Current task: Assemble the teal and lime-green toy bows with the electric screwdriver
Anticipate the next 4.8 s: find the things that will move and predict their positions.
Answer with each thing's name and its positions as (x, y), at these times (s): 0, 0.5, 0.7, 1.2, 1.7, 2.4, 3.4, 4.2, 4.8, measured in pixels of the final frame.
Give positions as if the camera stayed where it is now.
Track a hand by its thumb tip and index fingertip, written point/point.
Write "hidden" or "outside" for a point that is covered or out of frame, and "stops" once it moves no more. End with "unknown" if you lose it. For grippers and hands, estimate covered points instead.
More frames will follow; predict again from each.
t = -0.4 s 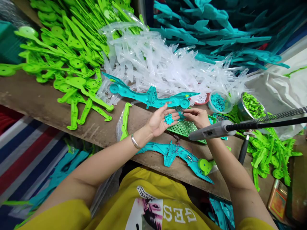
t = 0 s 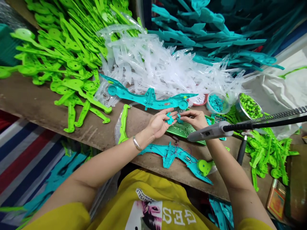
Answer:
bunch of small teal plastic pieces: (170, 119) (173, 120) (173, 119) (173, 119) (174, 117) hidden (178, 121) stops
left hand: (171, 120)/(174, 108) (173, 117)/(176, 108) (174, 120)/(176, 107) (174, 116)/(176, 107) (175, 113)/(174, 107) (192, 120)/(187, 103) (150, 111)/(149, 103) (156, 125)/(156, 117) (163, 138)/(162, 135)
right hand: (179, 118)/(179, 116) (175, 124)/(176, 121) (175, 122)/(179, 122) (175, 122)/(178, 120) (175, 121)/(179, 119) (188, 116)/(184, 113) (238, 111)/(234, 109) (218, 111)/(215, 110) (217, 130)/(220, 119)

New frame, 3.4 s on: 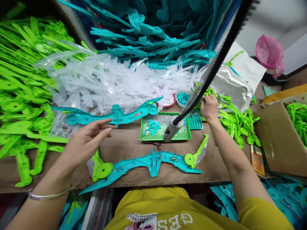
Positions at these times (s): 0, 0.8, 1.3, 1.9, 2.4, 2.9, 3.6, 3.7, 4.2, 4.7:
left hand: (114, 129)/(114, 121) (126, 141)/(127, 132) (139, 150)/(140, 146) (140, 160)/(140, 158) (159, 154)/(166, 150) (157, 157)/(160, 156) (156, 165)/(155, 163) (154, 163)/(155, 162) (155, 160)/(158, 158) (155, 161)/(156, 158)
right hand: (202, 101)/(199, 100) (187, 106)/(185, 106) (187, 123)/(186, 113) (166, 141)/(173, 120) (184, 151)/(182, 151) (178, 155)/(174, 154) (176, 157)/(170, 155) (178, 153)/(173, 152) (170, 168)/(168, 169) (169, 161)/(170, 154)

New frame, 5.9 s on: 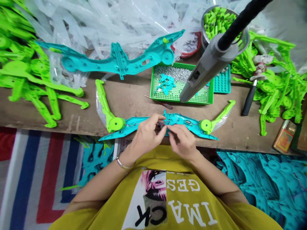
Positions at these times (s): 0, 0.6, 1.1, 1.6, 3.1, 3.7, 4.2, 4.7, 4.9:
left hand: (165, 126)/(165, 120) (176, 118)/(180, 118) (169, 119)/(173, 114) (166, 122)/(173, 116) (173, 127)/(171, 108) (170, 117)/(177, 101) (174, 119)/(175, 119) (176, 118)/(175, 116) (175, 119)/(173, 120)
right hand: (172, 133)/(167, 127) (171, 132)/(163, 129) (176, 128)/(169, 120) (175, 121)/(171, 116) (175, 119)/(177, 106) (183, 118)/(183, 106) (176, 114)/(178, 110) (180, 118)/(177, 115) (182, 119)/(177, 119)

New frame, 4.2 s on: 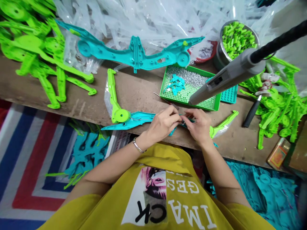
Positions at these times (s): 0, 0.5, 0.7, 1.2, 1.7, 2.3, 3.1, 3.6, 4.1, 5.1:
left hand: (179, 120)/(180, 120) (181, 119)/(180, 117) (180, 120)/(178, 121) (176, 128)/(180, 123) (175, 135)/(178, 123) stops
right hand: (182, 115)/(184, 112) (186, 119)/(184, 116) (188, 121)/(183, 120) (187, 117)/(181, 114) (180, 117)/(177, 117) (184, 118)/(182, 116) (183, 119)/(181, 118) (191, 123)/(185, 115) (188, 123)/(181, 119) (180, 118)/(179, 119)

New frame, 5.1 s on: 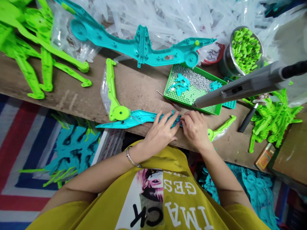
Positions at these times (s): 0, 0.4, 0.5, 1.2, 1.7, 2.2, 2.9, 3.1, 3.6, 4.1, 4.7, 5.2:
left hand: (174, 137)/(179, 124) (175, 136)/(180, 123) (175, 136)/(179, 124) (178, 137)/(179, 123) (155, 126)/(154, 126) (151, 115)/(148, 116) (146, 129)/(153, 122) (148, 137)/(155, 129) (137, 130)/(142, 121) (150, 131)/(155, 121) (176, 134)/(183, 126) (180, 135)/(184, 123)
right hand: (183, 120)/(181, 121) (184, 119)/(182, 116) (183, 120)/(183, 116) (183, 124)/(179, 122) (179, 125)/(178, 123) (180, 122)/(182, 125) (180, 122)/(181, 125) (180, 122)/(181, 124) (180, 122)/(181, 124) (181, 122)/(181, 122) (199, 126)/(192, 118) (216, 134)/(212, 130)

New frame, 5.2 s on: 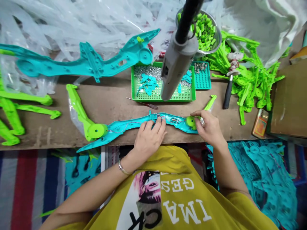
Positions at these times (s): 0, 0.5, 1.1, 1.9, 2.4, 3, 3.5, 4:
teal bow shell half with small green pegs: (92, 64) (92, 64) (92, 64) (91, 4) (173, 73) (240, 131) (206, 117) (186, 112)
left hand: (164, 132)/(165, 119) (157, 133)/(164, 120) (164, 134)/(170, 122) (165, 135)/(170, 122) (164, 133)/(170, 121) (163, 135)/(169, 124) stops
right hand: (197, 119)/(192, 116) (210, 111)/(208, 108) (154, 65)/(148, 56) (138, 14)/(128, 1) unknown

